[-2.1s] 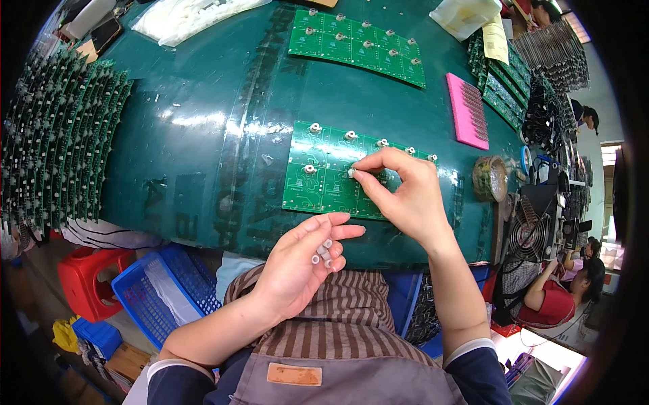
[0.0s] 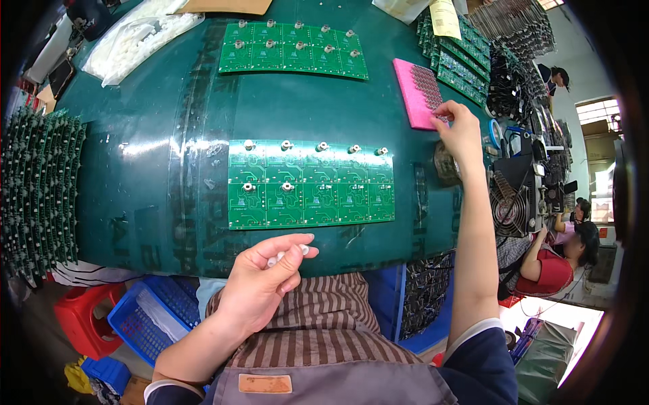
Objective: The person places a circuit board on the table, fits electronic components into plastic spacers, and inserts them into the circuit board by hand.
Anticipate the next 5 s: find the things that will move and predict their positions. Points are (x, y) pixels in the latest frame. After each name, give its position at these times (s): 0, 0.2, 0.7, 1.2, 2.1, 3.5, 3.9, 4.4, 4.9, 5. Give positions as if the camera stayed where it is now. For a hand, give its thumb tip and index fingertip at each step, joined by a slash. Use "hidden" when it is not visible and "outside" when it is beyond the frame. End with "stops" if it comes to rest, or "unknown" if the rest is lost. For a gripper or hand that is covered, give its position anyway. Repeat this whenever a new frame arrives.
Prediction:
handful of white plastic spacers: (282, 257) (287, 254) (300, 245) (293, 250) hidden (299, 253) (306, 251) (306, 258) hidden hidden
small metal electronic component: (434, 115) (431, 114) (340, 230) (328, 237) (320, 183) stops
small metal electronic component: hidden hidden hidden hidden hidden (408, 122) (349, 240) (348, 229) (353, 180) (352, 181)
left hand: (294, 247)/(305, 238) (306, 244)/(317, 234) (323, 233)/(332, 223) (321, 240)/(326, 222) (296, 226)/(313, 233) (327, 243)/(335, 228) (331, 241)/(339, 229) (338, 248)/(341, 232) (310, 231)/(329, 239) (307, 229)/(327, 241)
right hand: (430, 116)/(434, 110) (435, 116)/(437, 111) (351, 229)/(351, 221) (338, 237)/(337, 230) (334, 182)/(333, 174) (417, 128)/(419, 124) (353, 248)/(357, 239) (357, 226)/(359, 221) (361, 179)/(362, 173) (361, 180)/(362, 174)

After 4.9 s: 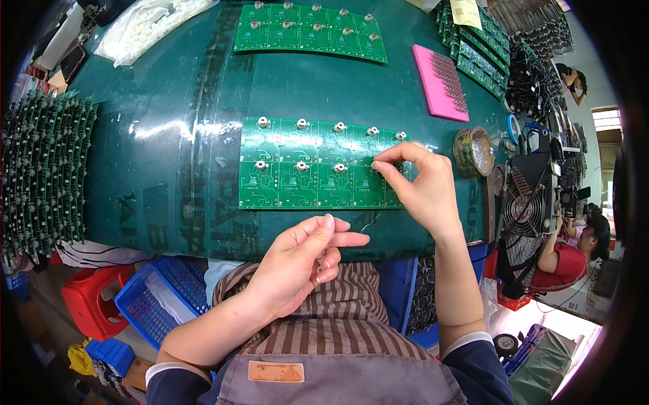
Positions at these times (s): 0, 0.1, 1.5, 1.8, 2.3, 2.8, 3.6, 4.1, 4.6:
small metal electronic component: hidden hidden (460, 103) (416, 160) (382, 234) (378, 238) (405, 168) stops
left hand: (327, 216)/(346, 226) (324, 213)/(344, 227) (352, 234)/(361, 224) (354, 228)/(360, 220) (356, 229)/(366, 225) (360, 233)/(365, 226) (363, 229)/(366, 236) (344, 220)/(344, 205) (336, 215)/(335, 193)
right hand: (382, 165)/(383, 159) (382, 166)/(384, 160) (460, 106)/(464, 105) (421, 163)/(425, 157) (381, 243)/(385, 234) (380, 243)/(384, 233) (413, 170)/(414, 162) stops

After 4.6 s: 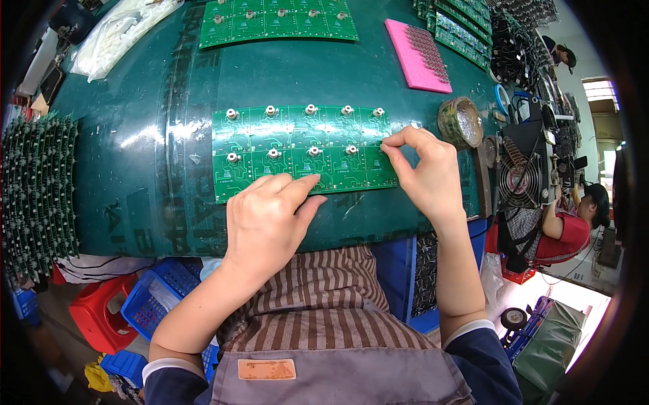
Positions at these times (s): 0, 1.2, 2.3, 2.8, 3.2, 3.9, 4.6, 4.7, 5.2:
green circuit board: (301, 152) (301, 146) (281, 50) (283, 39) stops
green circuit board: hidden hidden (465, 8) (477, 32) (468, 68) (314, 164) stops
handful of white plastic spacers: hidden hidden hidden hidden hidden (204, 43) (312, 186) stops
small metal electronic component: (383, 146) (350, 41) stops
small metal electronic component: hidden hidden hidden hidden hidden hidden (424, 66) (407, 80) (362, 164)
left hand: (318, 201)/(314, 178) (309, 196)/(314, 174) (283, 89)/(284, 69) (233, 13)/(228, 15) outside (203, 23)/(209, 23) (309, 141)/(326, 149) (307, 143)/(329, 149) (336, 170)/(348, 164)
right hand: (393, 147)/(395, 143) (421, 111)/(426, 102) (464, 25)/outside (500, 43)/(503, 30) (510, 80)/(502, 64) (327, 213)/(336, 181) (424, 80)/(426, 76) (408, 103)/(411, 97) (359, 185)/(363, 173)

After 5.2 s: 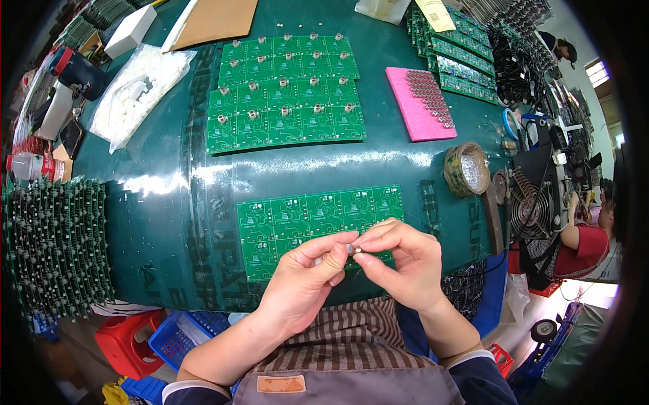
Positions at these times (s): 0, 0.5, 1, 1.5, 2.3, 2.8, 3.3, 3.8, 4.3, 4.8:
handful of white plastic spacers: (318, 262) (329, 279) hidden hidden hidden (313, 265) (317, 268) (318, 269) (320, 270) hidden
small metal electronic component: (357, 250) (386, 189) (390, 184) (389, 185) stops
small metal electronic component: hidden hidden hidden hidden hidden (401, 154) (357, 251) (349, 254) (361, 190) (356, 192)
left hand: (340, 245)/(353, 234) (336, 249)/(347, 237) (328, 240)/(345, 241) (325, 237)/(342, 241) (340, 255)/(347, 244) (343, 253)/(351, 238) (344, 262)/(350, 242) (342, 261)/(351, 245) (327, 251)/(337, 236) (320, 240)/(340, 241)
right hand: (361, 256)/(365, 246) (394, 193)/(396, 186) (399, 186)/(400, 183) (399, 188)/(400, 184) (433, 137)/(438, 130) (414, 162)/(417, 158) (366, 256)/(368, 250) (356, 260)/(361, 256) (373, 189)/(374, 184) (369, 192)/(372, 188)

